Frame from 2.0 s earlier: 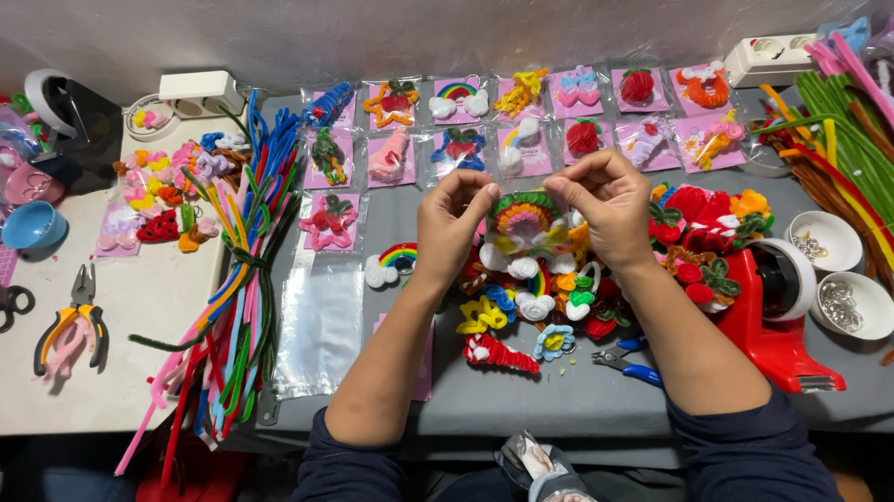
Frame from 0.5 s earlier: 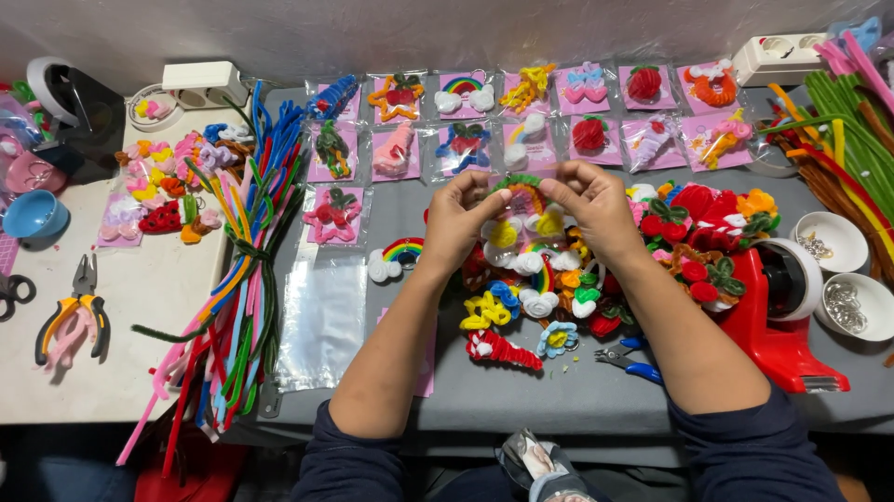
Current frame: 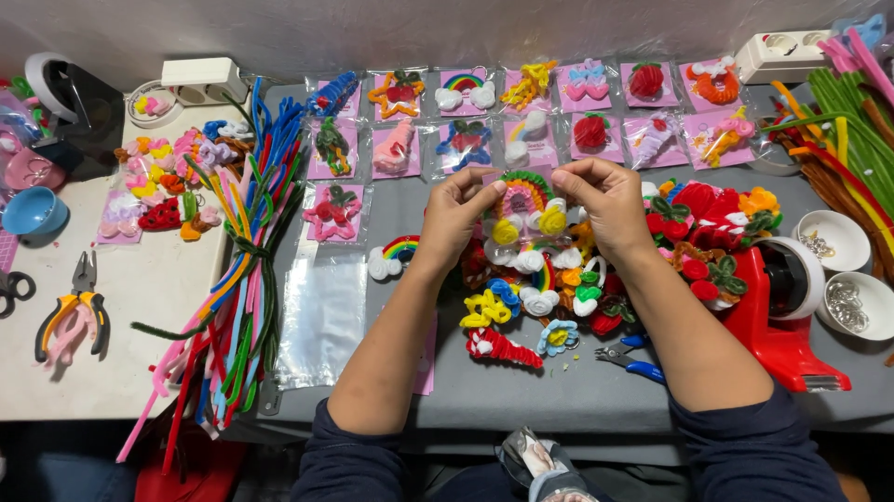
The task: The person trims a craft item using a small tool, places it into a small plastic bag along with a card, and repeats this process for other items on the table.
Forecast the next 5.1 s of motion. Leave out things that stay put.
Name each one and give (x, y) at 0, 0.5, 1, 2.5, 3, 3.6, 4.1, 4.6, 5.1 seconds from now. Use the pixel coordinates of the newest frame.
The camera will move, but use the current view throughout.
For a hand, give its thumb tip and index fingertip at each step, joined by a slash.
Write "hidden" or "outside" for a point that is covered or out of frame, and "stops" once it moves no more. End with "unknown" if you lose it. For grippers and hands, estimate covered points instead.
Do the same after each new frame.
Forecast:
rainbow charm with card in clear bag: (527, 208) (533, 210) (545, 198) (531, 213) (528, 209) stops
left hand: (501, 186)/(502, 174) (496, 177)/(503, 165) (513, 198)/(503, 182) (499, 172)/(508, 164) (493, 172)/(496, 156) (488, 177)/(495, 161) (483, 172)/(490, 163) (507, 180)/(509, 160) (526, 199)/(513, 185)
right hand: (554, 173)/(556, 171) (560, 165)/(560, 165) (573, 154)/(576, 156) (557, 169)/(558, 165) (570, 163)/(579, 156) (559, 177)/(558, 156) (565, 170)/(560, 154) (577, 162)/(566, 160) (544, 192)/(555, 174)

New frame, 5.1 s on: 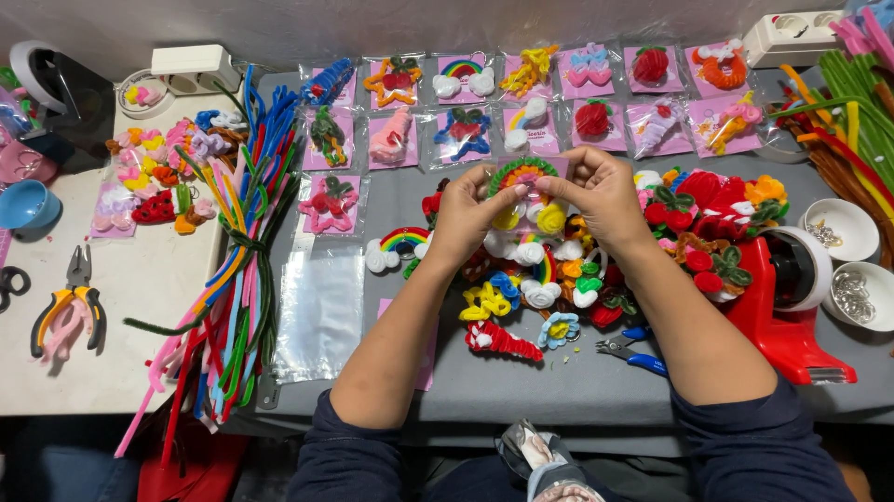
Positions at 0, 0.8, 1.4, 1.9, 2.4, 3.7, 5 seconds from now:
rainbow charm with card in clear bag: (527, 197) (526, 196) (525, 206) (526, 204) (518, 197) (542, 233) (467, 232)
left hand: (526, 191)/(513, 176) (514, 173)/(510, 182) (496, 172)/(501, 203) (487, 168)/(499, 196) (473, 151)/(488, 167) (520, 169)/(531, 176) (493, 177)/(498, 181)
right hand: (545, 183)/(556, 164) (544, 182)/(555, 164) (534, 176)/(547, 179) (570, 155)/(558, 172) (557, 146)/(554, 167) (585, 231)/(583, 223) (841, 364)/(832, 355)

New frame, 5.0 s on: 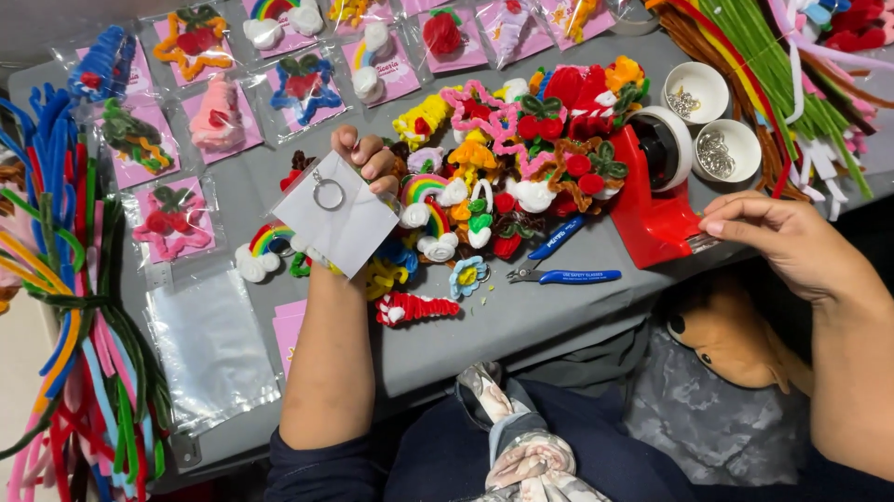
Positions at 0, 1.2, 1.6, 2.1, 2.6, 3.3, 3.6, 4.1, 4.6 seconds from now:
left hand: (342, 141)/(348, 146) (351, 141)/(357, 147) (349, 138)/(356, 144) (333, 139)/(344, 144) (328, 135)/(341, 138) (312, 133)/(322, 138) (325, 144)/(338, 148) (325, 147)/(337, 149) (326, 136)/(341, 143)
right hand: (714, 231)/(706, 225) (682, 292)/(674, 289) (544, 255)/(534, 246) (351, 205)/(352, 128) (345, 205)/(345, 147) (374, 221)/(385, 179) (356, 212)/(354, 169) (340, 212)/(342, 168) (362, 222)/(380, 182)

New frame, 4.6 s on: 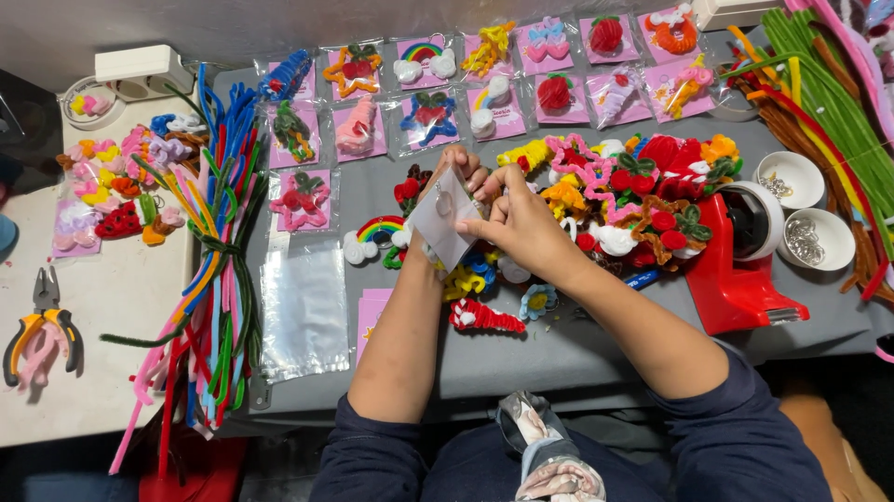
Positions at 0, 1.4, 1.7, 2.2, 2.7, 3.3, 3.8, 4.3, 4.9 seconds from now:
rainbow charm with card in clear bag: (447, 218) (364, 190) stops
left hand: (451, 151)/(462, 158) (327, 158)/(332, 163) (344, 178)/(293, 171) (352, 172)/(292, 171) (367, 179)/(293, 178) (367, 178)/(292, 177) (321, 150)/(287, 168) (265, 272)/(263, 265) (284, 282)/(262, 275)
right hand: (465, 225)/(487, 195) (564, 127)/(552, 141) (562, 128)/(550, 143) (556, 134)/(548, 148) (550, 137)/(546, 151) (546, 143)/(545, 157) (535, 151)/(534, 151) (448, 271)/(452, 259) (414, 330)/(419, 299)

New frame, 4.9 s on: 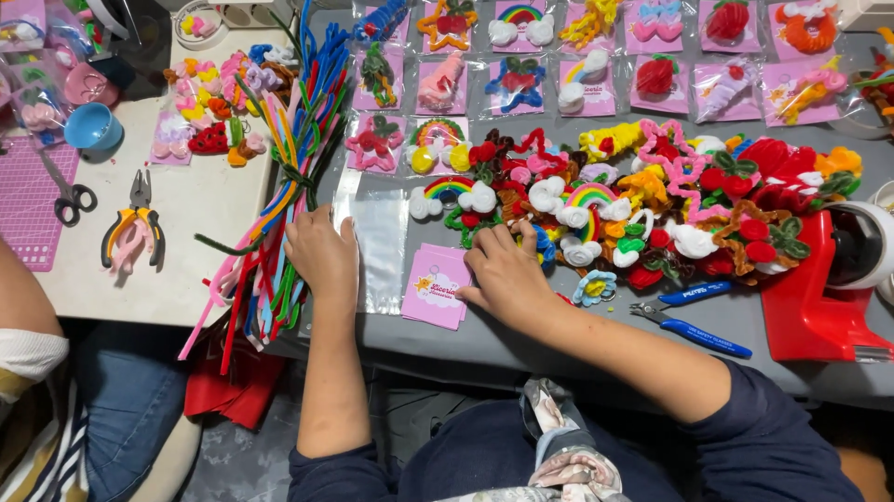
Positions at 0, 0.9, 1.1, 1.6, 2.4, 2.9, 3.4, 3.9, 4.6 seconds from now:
pink printed card: (436, 289) (448, 264) (501, 212) (654, 86) (622, 110) (576, 163) (581, 180) (557, 209) (469, 135)
empty clear plastic bag: (374, 254) (371, 259) (388, 252) (550, 217) (544, 194) (544, 206) (544, 218) (535, 224) (497, 143)
left hand: (346, 224)/(328, 212) (334, 195)/(335, 193) (371, 178)/(376, 173) (546, 160)/(555, 152) (534, 165)/(545, 157) (524, 161)/(530, 152) (558, 202)/(568, 192) (549, 204)/(557, 202) (447, 130)/(457, 121)
right hand: (462, 293)/(473, 263) (478, 253)/(478, 245) (541, 200)/(536, 192) (705, 96)/(712, 77) (673, 118)/(677, 103) (623, 150)/(621, 136) (621, 159)/(618, 149) (588, 194)/(580, 178) (736, 92)/(704, 112)

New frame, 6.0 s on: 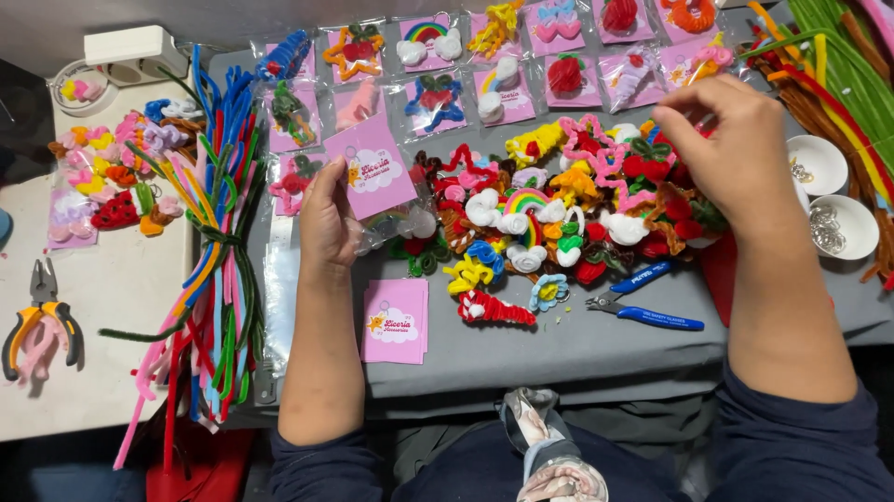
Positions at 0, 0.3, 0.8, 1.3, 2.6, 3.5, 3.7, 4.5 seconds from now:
pink printed card: (370, 166) (287, 159) (289, 157) (300, 157) (306, 160) (281, 162) (259, 161) (266, 160)
empty clear plastic bag: (377, 184) (273, 159) (275, 157) (284, 157) (291, 153) (266, 154) (253, 157) (257, 157)
red and white pipe-cleaner hat: hidden hidden hidden (689, 177) (554, 247) stops
left hand: (341, 159)/(339, 160) (257, 162)/(276, 152) (260, 161)/(265, 149) (272, 161)/(277, 150) (280, 163)/(282, 151) (252, 166)/(265, 159) (233, 160)/(243, 155) (243, 158)/(252, 148)
right hand: (658, 110)/(661, 111) (687, 153)/(702, 126) (674, 188)/(703, 144) (688, 199)/(698, 163) (629, 269)/(644, 225) (625, 216)/(606, 164) (568, 260)/(551, 215) (558, 139)/(554, 122)

